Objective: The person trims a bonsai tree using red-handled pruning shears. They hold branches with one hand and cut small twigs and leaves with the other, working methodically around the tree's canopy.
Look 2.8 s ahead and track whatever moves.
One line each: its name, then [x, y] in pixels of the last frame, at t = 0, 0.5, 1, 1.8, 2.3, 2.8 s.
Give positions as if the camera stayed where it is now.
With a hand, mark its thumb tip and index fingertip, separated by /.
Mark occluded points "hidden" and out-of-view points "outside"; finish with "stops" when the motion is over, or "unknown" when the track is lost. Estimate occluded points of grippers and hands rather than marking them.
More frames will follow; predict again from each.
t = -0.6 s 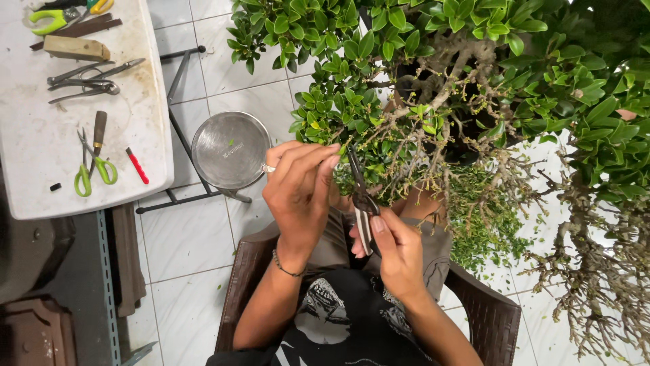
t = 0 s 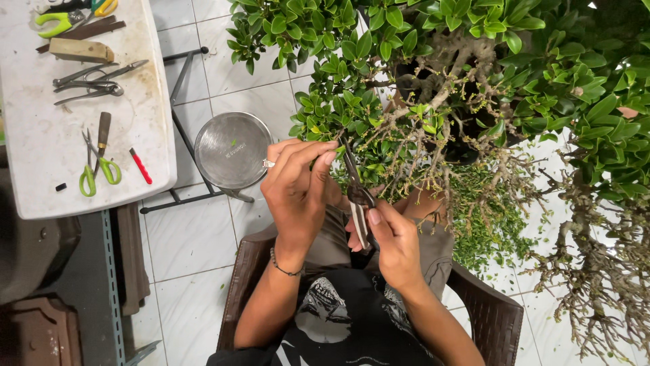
red and white pruning shears: [360, 195] [360, 204] [373, 208] [361, 194] stops
left hand: [332, 151]/[335, 146] [307, 146]/[310, 142] [328, 178]/[288, 132] [302, 150]/[291, 127] [309, 148]/[284, 114] [326, 148]/[329, 142]
right hand: [371, 211]/[349, 230] [372, 219]/[350, 238] [390, 225]/[365, 245] [383, 203]/[354, 206] [390, 205]/[352, 202] [389, 202]/[349, 204]

